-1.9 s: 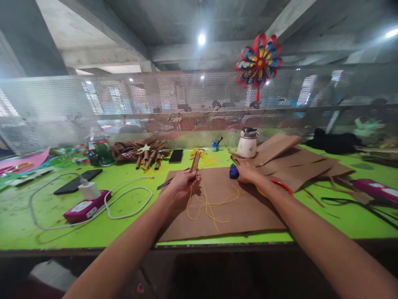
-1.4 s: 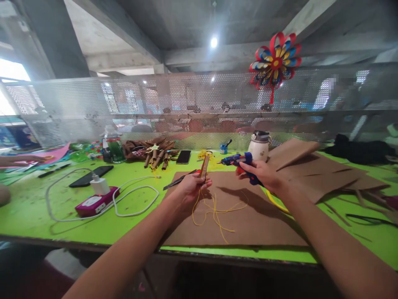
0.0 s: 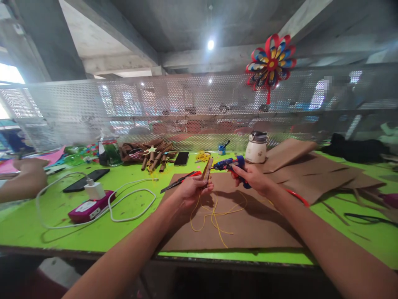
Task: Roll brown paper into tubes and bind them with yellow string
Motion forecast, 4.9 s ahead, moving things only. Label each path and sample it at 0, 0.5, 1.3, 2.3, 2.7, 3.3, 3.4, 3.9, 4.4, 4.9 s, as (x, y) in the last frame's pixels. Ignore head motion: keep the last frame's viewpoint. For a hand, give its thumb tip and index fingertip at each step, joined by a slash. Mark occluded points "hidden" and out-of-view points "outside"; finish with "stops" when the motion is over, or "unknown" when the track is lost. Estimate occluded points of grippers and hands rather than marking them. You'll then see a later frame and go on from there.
blue hot glue gun: (234, 164) (239, 160) (240, 160) (242, 160) (239, 162) (234, 166) (235, 165) (242, 157) (242, 158) (246, 155)
right hand: (233, 167)/(234, 177) (236, 164)/(237, 173) (236, 163)/(237, 172) (239, 162)/(237, 168) (237, 165)/(235, 173) (233, 169)/(231, 176) (234, 168)/(232, 176) (239, 160)/(239, 167) (239, 161)/(238, 168) (242, 159)/(241, 165)

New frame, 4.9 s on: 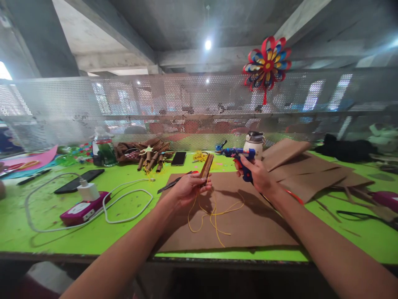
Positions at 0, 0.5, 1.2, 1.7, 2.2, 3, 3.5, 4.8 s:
blue hot glue gun: (243, 155) (241, 158) (231, 166) (236, 162) (234, 163) (230, 169) (243, 160) (251, 181)
brown paper tube bundle: (206, 168) (208, 168) (205, 167) (206, 169) (205, 169) (203, 168) (204, 169) (213, 179)
right hand: (239, 159)/(238, 165) (238, 160)/(236, 166) (230, 169)/(228, 176) (233, 165)/(233, 172) (232, 167)/(232, 175) (230, 171)/(229, 179) (238, 161)/(239, 170) (212, 170)/(216, 169)

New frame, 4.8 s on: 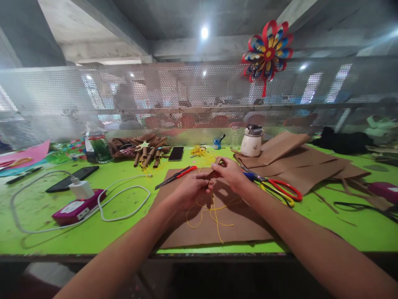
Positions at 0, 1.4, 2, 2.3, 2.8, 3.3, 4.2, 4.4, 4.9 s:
brown paper tube bundle: (211, 174) (211, 177) (211, 175) (210, 176) (211, 175) (212, 176) (215, 179) stops
left hand: (213, 185)/(218, 176) (214, 178)/(220, 181) (212, 175)/(216, 180) (212, 174)/(215, 182) (212, 177)/(217, 183) (213, 180)/(219, 184) (215, 184)/(222, 190) (215, 186)/(224, 196) (213, 187)/(222, 195)
right hand: (211, 165)/(215, 163) (211, 166)/(212, 167) (216, 159)/(214, 169) (217, 161)/(215, 166) (223, 160)/(218, 159) (227, 163)/(221, 160) (229, 160)/(228, 161) (230, 159)/(230, 159) (229, 165)/(225, 161)

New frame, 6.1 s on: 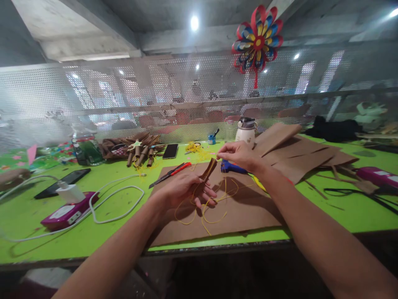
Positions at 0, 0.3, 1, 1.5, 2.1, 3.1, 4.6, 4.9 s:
yellow string: (215, 202) (214, 202) (213, 203) (215, 201) (209, 199) (204, 201) stops
left hand: (204, 183)/(211, 188) (205, 184)/(211, 188) (206, 184)/(212, 189) (207, 184)/(216, 188) (203, 180)/(201, 188) (205, 180)/(209, 182) (206, 172)/(210, 179) (207, 175)/(210, 181)
right hand: (218, 156)/(217, 158) (218, 156)/(218, 159) (220, 157)/(220, 159) (217, 162)/(220, 164) (220, 169)/(218, 165) (208, 162)/(209, 151) (204, 172)/(203, 156) (203, 172)/(202, 156)

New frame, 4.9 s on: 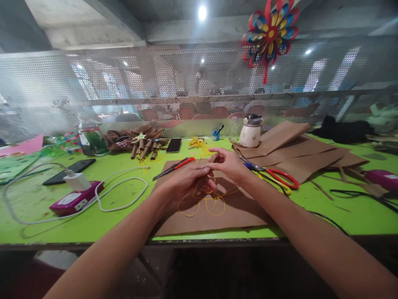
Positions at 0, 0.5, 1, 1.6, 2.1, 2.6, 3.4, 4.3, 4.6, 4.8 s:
brown paper tube bundle: (208, 166) (203, 170) (206, 173) (206, 169) (206, 174) (205, 177) (195, 163) (196, 159) (191, 156) (191, 156)
yellow string: (209, 198) (208, 198) (209, 199) (209, 198) (209, 198) (209, 198) (201, 198) (201, 197) (203, 194) (206, 194)
left hand: (211, 170)/(214, 176) (205, 165)/(213, 173) (211, 169)/(215, 175) (211, 170)/(214, 176) (213, 172)/(217, 178) (210, 169)/(216, 175) (197, 158)/(201, 160) (198, 159)/(200, 158) (191, 156)/(193, 156) (190, 156)/(192, 154)
right hand: (208, 166)/(207, 151) (219, 142)/(215, 149) (209, 162)/(208, 153) (214, 154)/(209, 154) (210, 162)/(209, 154) (210, 159)/(208, 155) (205, 164)/(206, 168) (198, 171)/(199, 172) (208, 162)/(207, 166) (228, 156)/(227, 160)

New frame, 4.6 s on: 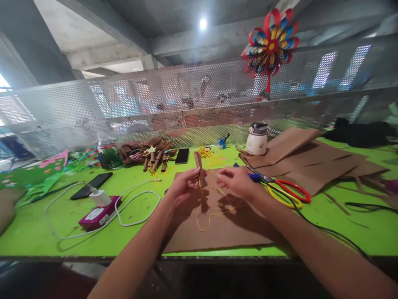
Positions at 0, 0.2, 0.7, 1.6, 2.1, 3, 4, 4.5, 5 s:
blue hot glue gun: (252, 176) (252, 176) (236, 172) (221, 167) (220, 169) (219, 170) (219, 174) (219, 173) (234, 162)
brown paper tube bundle: (201, 171) (201, 171) (199, 170) (202, 176) (204, 178) (204, 181) (202, 179) (201, 174) (200, 172)
left hand: (201, 171)/(203, 171) (200, 171)/(202, 170) (199, 171)/(200, 170) (202, 176)/(204, 176) (205, 179)/(206, 182) (206, 181)/(204, 184) (205, 180)/(199, 183) (203, 175)/(201, 177) (203, 172)/(204, 175)
right hand: (217, 177)/(216, 181) (236, 168)/(235, 172) (245, 178)/(242, 172) (230, 177)/(231, 184) (228, 178)/(233, 185) (227, 177)/(234, 186) (228, 182)/(234, 190) (227, 180)/(236, 190) (239, 169)/(241, 168)

